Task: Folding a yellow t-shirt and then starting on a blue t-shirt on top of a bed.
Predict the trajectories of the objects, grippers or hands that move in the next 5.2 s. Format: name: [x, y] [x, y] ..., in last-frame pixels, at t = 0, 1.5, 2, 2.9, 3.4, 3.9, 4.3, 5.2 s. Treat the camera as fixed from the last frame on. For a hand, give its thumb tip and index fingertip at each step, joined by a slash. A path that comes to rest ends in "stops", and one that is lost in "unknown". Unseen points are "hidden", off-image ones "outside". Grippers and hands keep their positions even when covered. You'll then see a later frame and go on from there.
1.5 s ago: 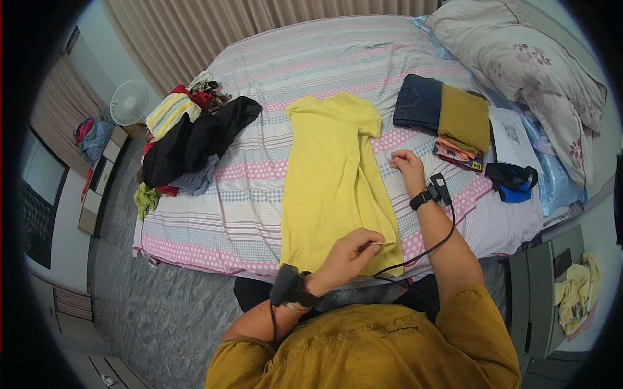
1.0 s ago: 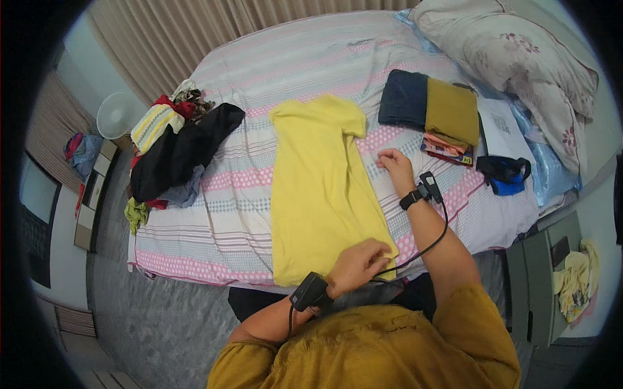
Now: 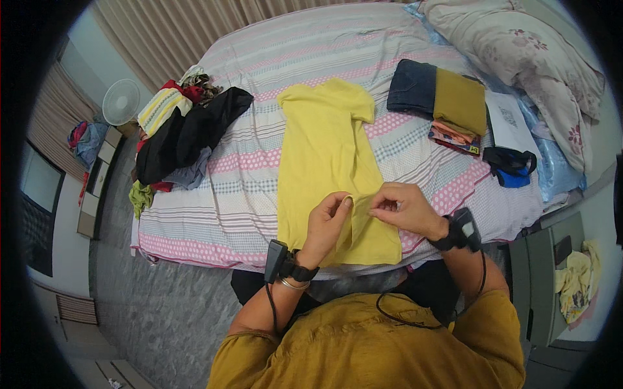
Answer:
yellow t-shirt: [329, 165] [328, 173] [332, 173] [332, 165] [334, 162] [339, 166] [341, 170] [324, 164]
left hand: [346, 204]/[349, 199] [275, 240]/[273, 233] [275, 256]/[275, 245] [315, 187]/[307, 168] [316, 187]/[309, 168] [315, 187]/[307, 168] [299, 176]/[285, 163] [283, 180]/[281, 176]
right hand: [371, 216]/[373, 207] [392, 205]/[385, 199] [389, 261]/[387, 253] [315, 121]/[316, 114] [332, 90]/[333, 83] [348, 92]/[356, 75] [301, 106]/[304, 96] [285, 101]/[281, 92]

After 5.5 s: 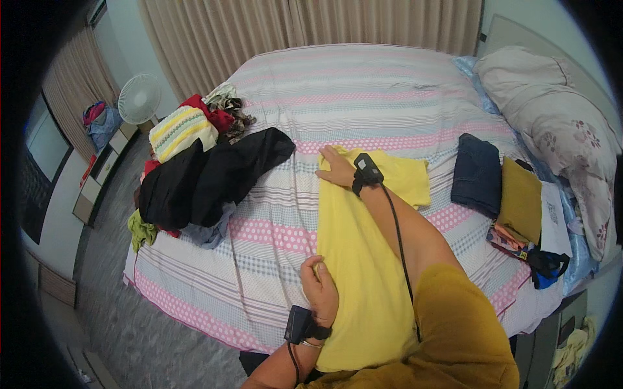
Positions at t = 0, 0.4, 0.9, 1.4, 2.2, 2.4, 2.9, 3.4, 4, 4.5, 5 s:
yellow t-shirt: [364, 253] [369, 257] [373, 260] [365, 256] [368, 259] [372, 257] [370, 264] [369, 260] [368, 260] [373, 261] [378, 262]
left hand: [319, 268]/[317, 261] [315, 265]/[312, 259] [316, 281]/[312, 283] stops
right hand: [314, 172]/[316, 154] [420, 176]/[420, 176] [404, 168]/[401, 167] [385, 198]/[388, 191] [359, 203]/[351, 193] [387, 184]/[391, 175] [349, 207]/[345, 198] [368, 192]/[367, 163] [368, 193]/[374, 179] [412, 176]/[414, 173] [406, 184]/[407, 169]

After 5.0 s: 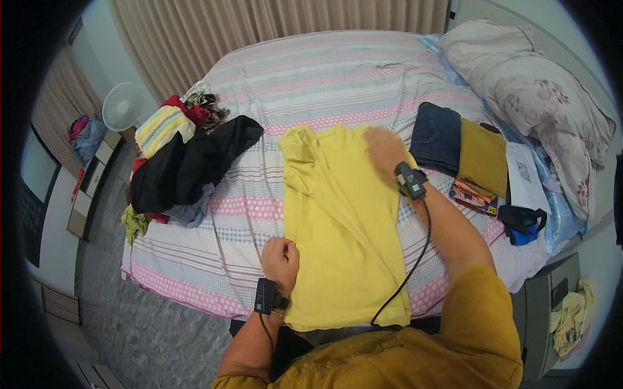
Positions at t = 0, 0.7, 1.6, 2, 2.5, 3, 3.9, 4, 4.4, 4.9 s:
yellow t-shirt: [343, 224] [343, 227] [341, 225] [342, 219] [329, 220] [335, 222] [339, 223] [339, 224] [342, 221] [348, 219]
left hand: [287, 247]/[286, 249] [290, 246]/[288, 249] [293, 242]/[284, 235] [293, 244]/[292, 247] [283, 243]/[282, 248] [283, 238]/[278, 238] [383, 294]/[387, 288] [387, 296]/[390, 290] [379, 285]/[387, 265] [335, 273]/[328, 244]
right hand: [368, 153]/[368, 140] [291, 181]/[297, 172] [390, 148]/[392, 144] [304, 147]/[314, 137] [288, 151]/[288, 133] [376, 162]/[383, 160] [385, 157]/[383, 147] [387, 156]/[385, 145] [392, 155]/[395, 141] [352, 164]/[359, 149]

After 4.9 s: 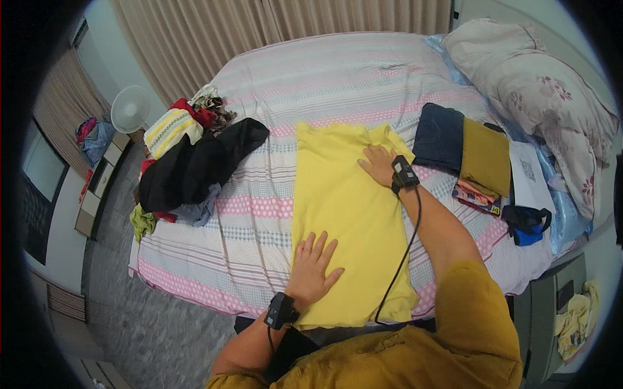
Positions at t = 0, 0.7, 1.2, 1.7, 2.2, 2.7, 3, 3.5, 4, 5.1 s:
left hand: [337, 272]/[330, 244] [340, 275]/[332, 246] [342, 278]/[336, 247] [341, 276]/[335, 247] [338, 271]/[332, 245] [336, 271]/[330, 245] [335, 265]/[330, 241] [332, 263]/[328, 239] [329, 262]/[326, 237] [279, 265]/[289, 253]
right hand: [355, 164]/[362, 149] [348, 135]/[350, 128] [301, 145]/[300, 132] [311, 169]/[312, 148] [405, 172]/[398, 167] [401, 170]/[398, 166] [402, 189]/[401, 173] [409, 277]/[397, 266] [412, 308]/[402, 303] [414, 271]/[406, 256]

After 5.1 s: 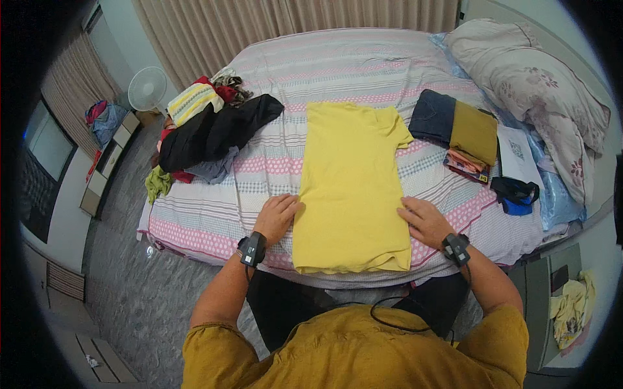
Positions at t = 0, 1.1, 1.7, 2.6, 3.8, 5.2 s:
left hand: [288, 216]/[297, 205] [354, 196]/[351, 175] [355, 198]/[352, 177] unknown
right hand: [408, 227]/[401, 209] [397, 140]/[397, 141] [352, 147]/[351, 145] [360, 148]/[362, 146] [353, 129]/[356, 121] [380, 245]/[371, 221]

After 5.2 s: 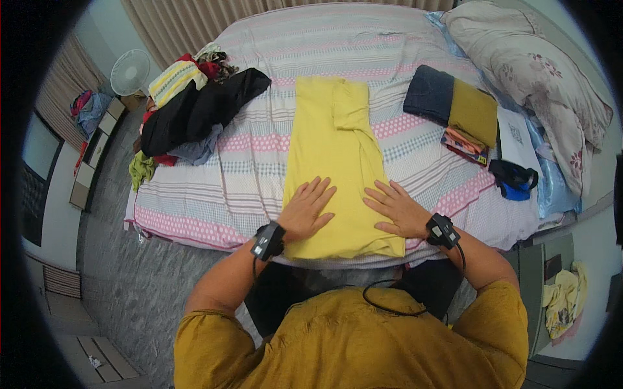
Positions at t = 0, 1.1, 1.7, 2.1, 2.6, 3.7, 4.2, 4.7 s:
yellow t-shirt: [336, 163] [336, 164] [335, 149] [334, 147] [334, 147] [337, 165] [341, 179] [340, 177]
left hand: [328, 217]/[329, 189] [289, 225]/[298, 212] [281, 182]/[279, 179] [318, 191]/[314, 162] [310, 200]/[299, 172] [287, 233]/[300, 222] [300, 230]/[300, 208] [296, 211]/[289, 205]
right hand: [374, 227]/[364, 201] [388, 230]/[379, 218] [386, 173]/[384, 167] [352, 191]/[354, 156] [371, 196]/[379, 165] [396, 220]/[389, 213] [393, 219]/[393, 201] [397, 203]/[401, 195]

